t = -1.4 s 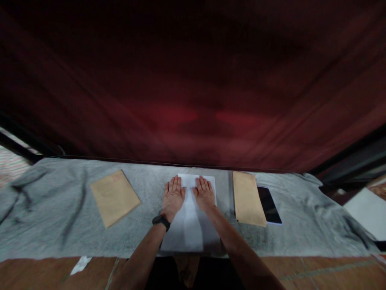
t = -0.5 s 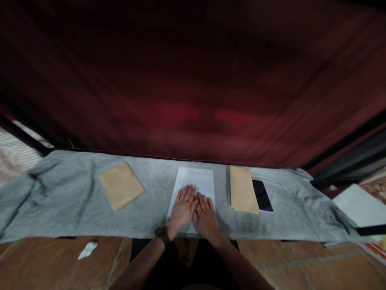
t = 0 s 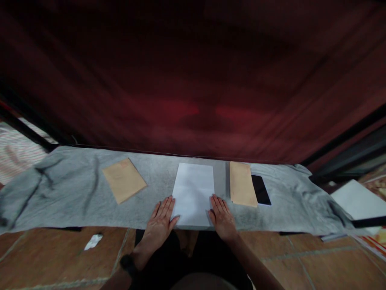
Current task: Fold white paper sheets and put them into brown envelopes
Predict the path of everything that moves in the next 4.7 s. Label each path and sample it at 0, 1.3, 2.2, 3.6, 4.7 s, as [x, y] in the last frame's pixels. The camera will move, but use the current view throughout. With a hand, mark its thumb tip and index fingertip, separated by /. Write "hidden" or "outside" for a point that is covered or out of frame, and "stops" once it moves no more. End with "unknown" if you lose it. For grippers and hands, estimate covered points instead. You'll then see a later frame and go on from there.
left hand: [178, 218]/[176, 201] [174, 198]/[174, 202] [175, 189]/[173, 190] [186, 193]/[184, 181] [195, 186]/[192, 176]
right hand: [210, 212]/[211, 198] [216, 193]/[214, 195] [205, 185]/[206, 175] [199, 191]/[200, 180] [205, 190]/[207, 180]

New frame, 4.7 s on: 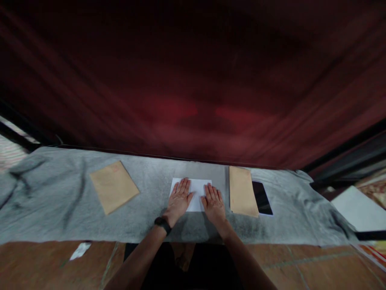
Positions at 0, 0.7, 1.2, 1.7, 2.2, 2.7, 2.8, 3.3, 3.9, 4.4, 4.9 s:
left hand: [192, 194]/[190, 182] [175, 199]/[173, 187] [171, 198]/[169, 186] [186, 206]/[185, 192] [191, 215]/[187, 200] [187, 218]/[189, 203] [186, 218]/[186, 203] [181, 220]/[180, 204] [209, 202]/[209, 190] [199, 190]/[198, 179] [198, 189]/[196, 179]
right hand: [204, 199]/[206, 187] [201, 185]/[201, 179] [209, 185]/[208, 188] unknown

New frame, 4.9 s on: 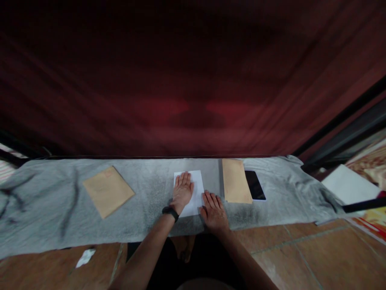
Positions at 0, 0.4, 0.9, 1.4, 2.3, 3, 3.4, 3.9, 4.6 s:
left hand: [192, 184]/[190, 175] [201, 183]/[200, 174] [195, 181]/[192, 172] [188, 191]/[188, 179] [184, 189]/[181, 179] [170, 215]/[181, 201] [168, 215]/[180, 204] [173, 210]/[179, 197] [178, 202]/[182, 200]
right hand: [202, 208]/[203, 195] [202, 208]/[203, 195] [205, 208]/[204, 195] [190, 202]/[190, 188] [196, 209]/[198, 195] [198, 210]/[199, 196] [200, 211]/[199, 199] [202, 212]/[198, 200] [209, 212]/[201, 198]

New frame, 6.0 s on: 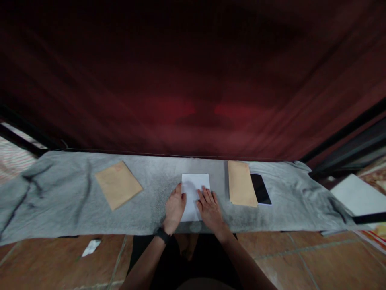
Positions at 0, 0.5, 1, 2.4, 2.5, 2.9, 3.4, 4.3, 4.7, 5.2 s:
left hand: [182, 194]/[181, 185] [207, 193]/[206, 183] [189, 190]/[187, 179] [192, 190]/[187, 179] [192, 190]/[187, 179] [192, 190]/[187, 179] [205, 211]/[203, 195] [195, 213]/[193, 198] [194, 212]/[192, 197] [188, 209]/[185, 194]
right hand: [199, 202]/[198, 191] [198, 205]/[197, 192] [205, 201]/[206, 189] [206, 193]/[206, 181] [198, 200]/[198, 188] [202, 207]/[202, 195] [205, 210]/[203, 196] [212, 209]/[211, 196] [199, 216]/[199, 202] [209, 214]/[209, 200]

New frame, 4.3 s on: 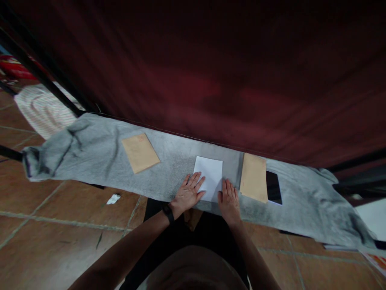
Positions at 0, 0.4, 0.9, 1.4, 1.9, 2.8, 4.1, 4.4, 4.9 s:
white paper sheet: [207, 179] [207, 178] [208, 178] [207, 178] [206, 178] [214, 164] [203, 175] stops
left hand: [204, 192]/[205, 179] [204, 192]/[204, 178] [199, 188]/[198, 174] [216, 181]/[219, 172] [207, 170]/[205, 159] [205, 157]/[203, 159] [189, 178]/[188, 169] [190, 179]/[192, 174] [204, 192]/[208, 180]
right hand: [221, 193]/[223, 181] [208, 196]/[210, 184] [217, 196]/[220, 185] [218, 196]/[220, 184] [217, 196]/[221, 184] [226, 191]/[231, 179] [218, 179]/[220, 169] [218, 179]/[219, 169] [209, 181]/[207, 173]

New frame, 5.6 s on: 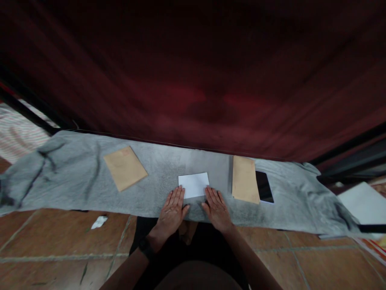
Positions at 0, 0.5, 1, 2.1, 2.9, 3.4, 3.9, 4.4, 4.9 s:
left hand: [188, 206]/[186, 190] [200, 199]/[200, 185] [193, 193]/[193, 181] [184, 192]/[182, 180] [184, 192]/[183, 180] [188, 196]/[196, 190] [198, 192]/[202, 188] [194, 188]/[191, 189] [183, 196]/[181, 188]
right hand: [204, 205]/[205, 190] [207, 204]/[207, 191] [206, 200]/[205, 188] [204, 188]/[205, 177] [201, 195]/[203, 182] [208, 192]/[206, 182] [213, 184]/[210, 177] [208, 186]/[205, 183] [209, 192]/[211, 180]

